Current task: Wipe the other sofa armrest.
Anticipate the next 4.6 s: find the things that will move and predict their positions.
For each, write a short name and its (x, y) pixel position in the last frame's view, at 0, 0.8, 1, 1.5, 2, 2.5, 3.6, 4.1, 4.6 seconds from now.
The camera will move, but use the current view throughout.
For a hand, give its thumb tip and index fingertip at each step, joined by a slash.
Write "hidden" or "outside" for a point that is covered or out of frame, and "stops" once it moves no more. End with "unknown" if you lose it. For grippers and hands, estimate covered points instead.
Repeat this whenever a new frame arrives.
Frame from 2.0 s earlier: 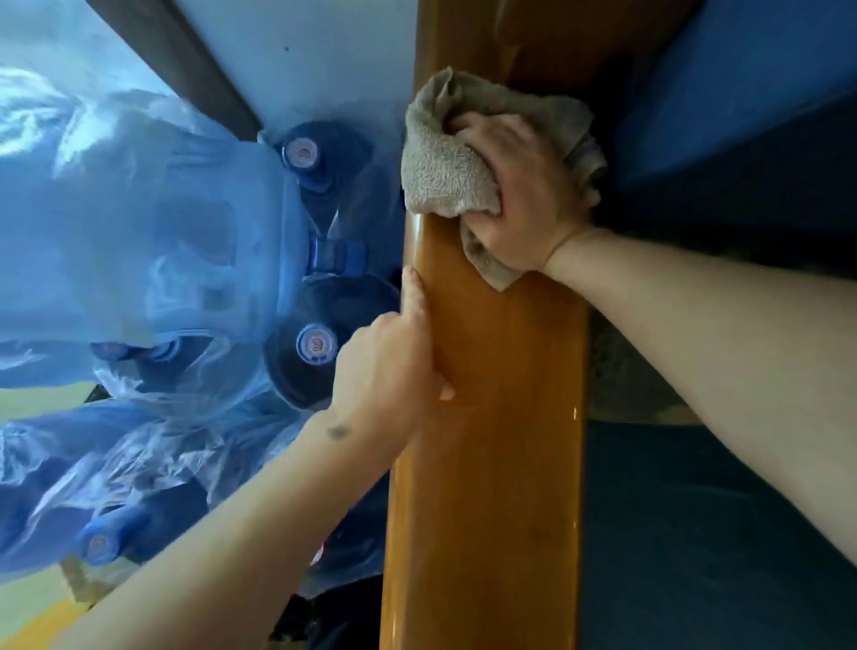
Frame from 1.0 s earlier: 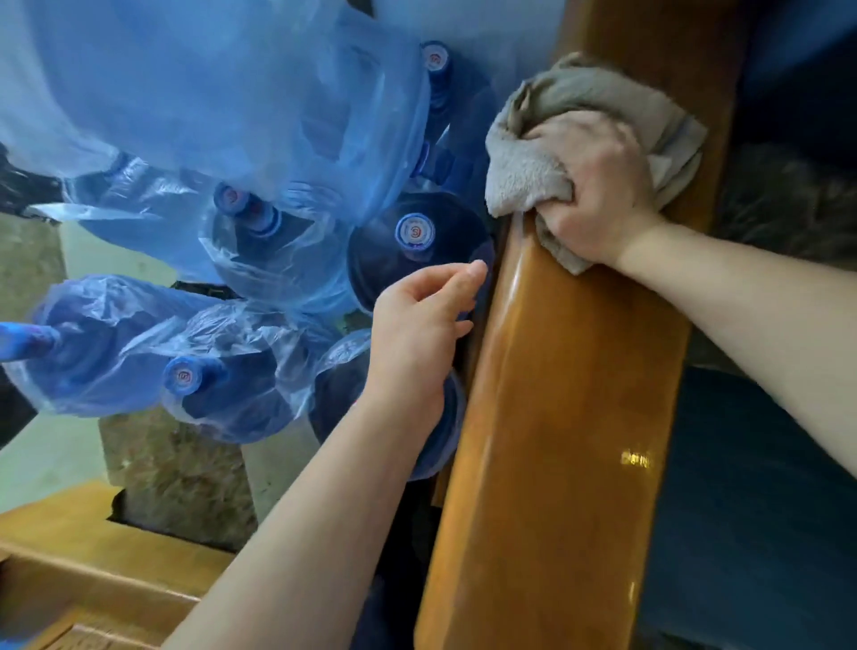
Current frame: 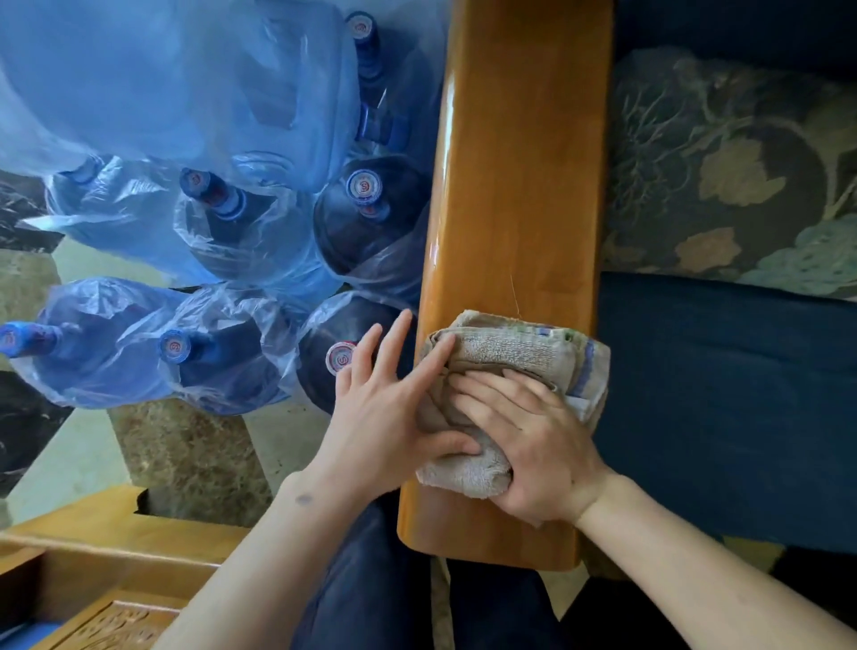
beige-gray towel: (512, 389) (512, 8) outside (475, 159) (489, 445) (492, 343) (508, 396) (495, 591) outside
left hand: (480, 440)/(452, 335) (401, 241)/(408, 241) (397, 243)/(406, 246) (417, 318)/(423, 305) (348, 319)/(365, 336) (374, 263)/(407, 301) (394, 355)/(408, 383) (381, 564)/(390, 588) outside
right hand: (463, 459)/(453, 386) (473, 28)/outside outside (443, 216)/(429, 189) (471, 523)/(437, 473) (499, 402)/(456, 362) (462, 426)/(499, 364) outside/(475, 577) outside

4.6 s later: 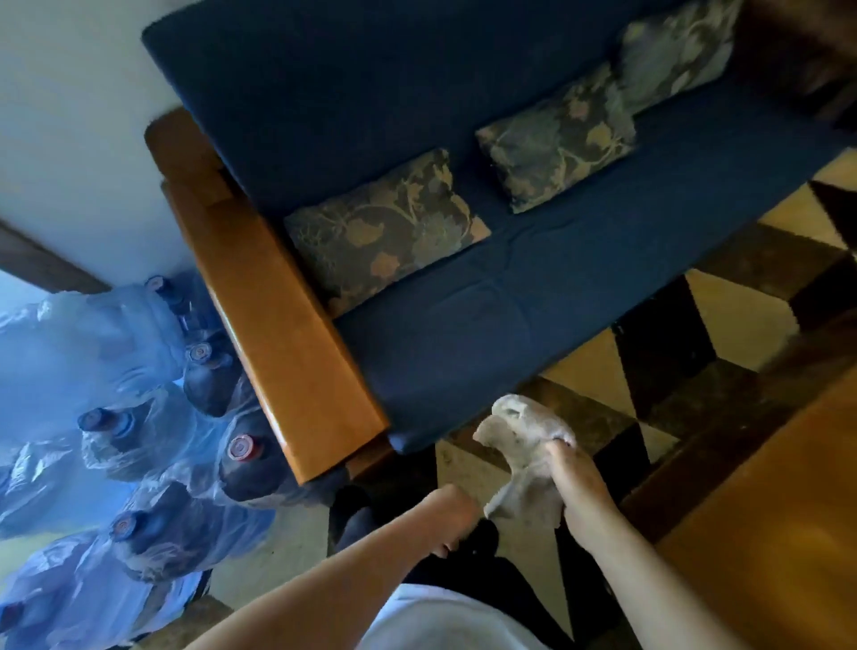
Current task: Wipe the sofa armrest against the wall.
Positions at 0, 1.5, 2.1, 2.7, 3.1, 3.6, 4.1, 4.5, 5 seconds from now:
beige-gray towel: (525, 453) outside outside outside outside outside outside outside outside
left hand: (469, 522)/(471, 538) outside outside outside outside outside (843, 44)/(842, 43) (814, 21)/(779, 8) (813, 25)/outside
right hand: (544, 447)/(540, 445) outside outside outside outside outside outside outside outside

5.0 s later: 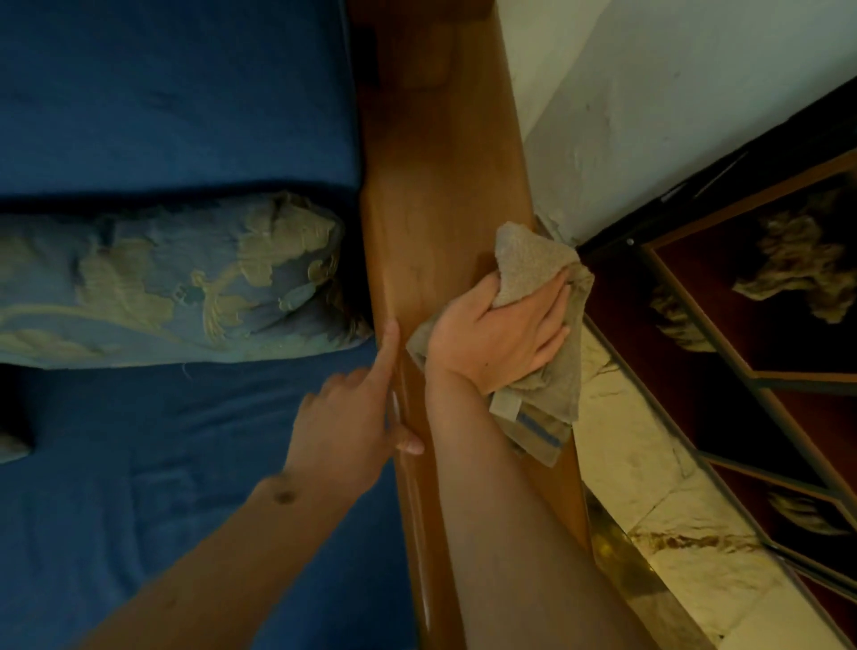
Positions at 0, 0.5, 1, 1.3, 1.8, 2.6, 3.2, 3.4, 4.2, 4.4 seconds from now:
beige-gray towel: (529, 342) (483, 192) (446, 175) (446, 269) (483, 608) (520, 496) (450, 173) (439, 121) (511, 577) outside
left hand: (428, 441)/(390, 318) (430, 436)/(387, 305) (423, 443)/(389, 314) (422, 432)/(359, 317) outside/(362, 626) (440, 439)/(407, 356) (439, 426)/(376, 327) (436, 420)/(375, 324) outside/(424, 633) outside
right hand: (503, 278)/(563, 270) (439, 170)/(446, 143) (441, 151)/(455, 163) (417, 255)/(438, 280) outside (515, 495)/(509, 515) (426, 154)/(437, 172) (412, 84)/(419, 105) (489, 559)/(482, 591) outside

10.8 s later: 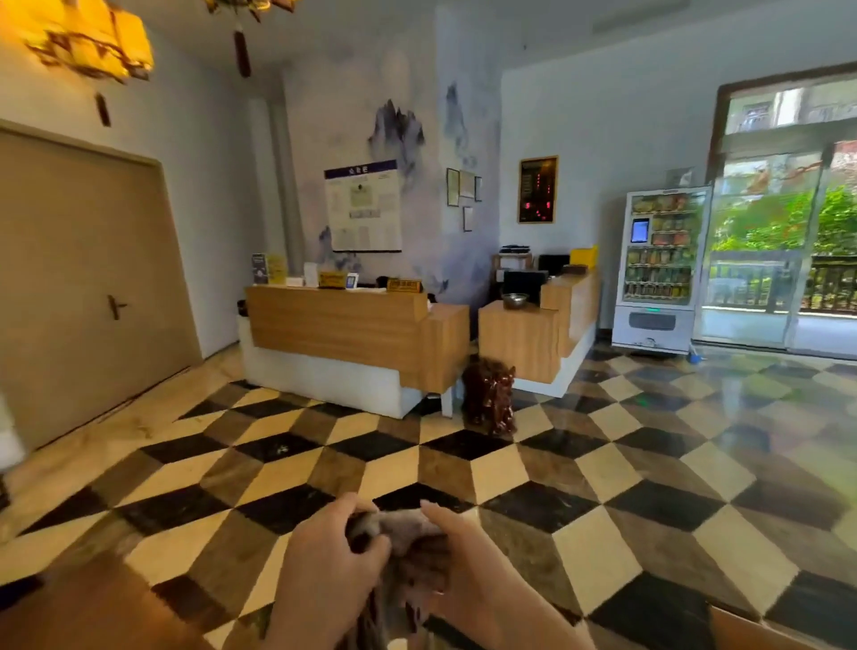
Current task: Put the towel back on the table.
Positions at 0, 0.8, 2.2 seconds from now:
beige-gray towel: (399, 570) outside outside
left hand: (395, 540)/(388, 530) outside outside
right hand: (419, 511)/(398, 537) (97, 640)/(127, 613) outside

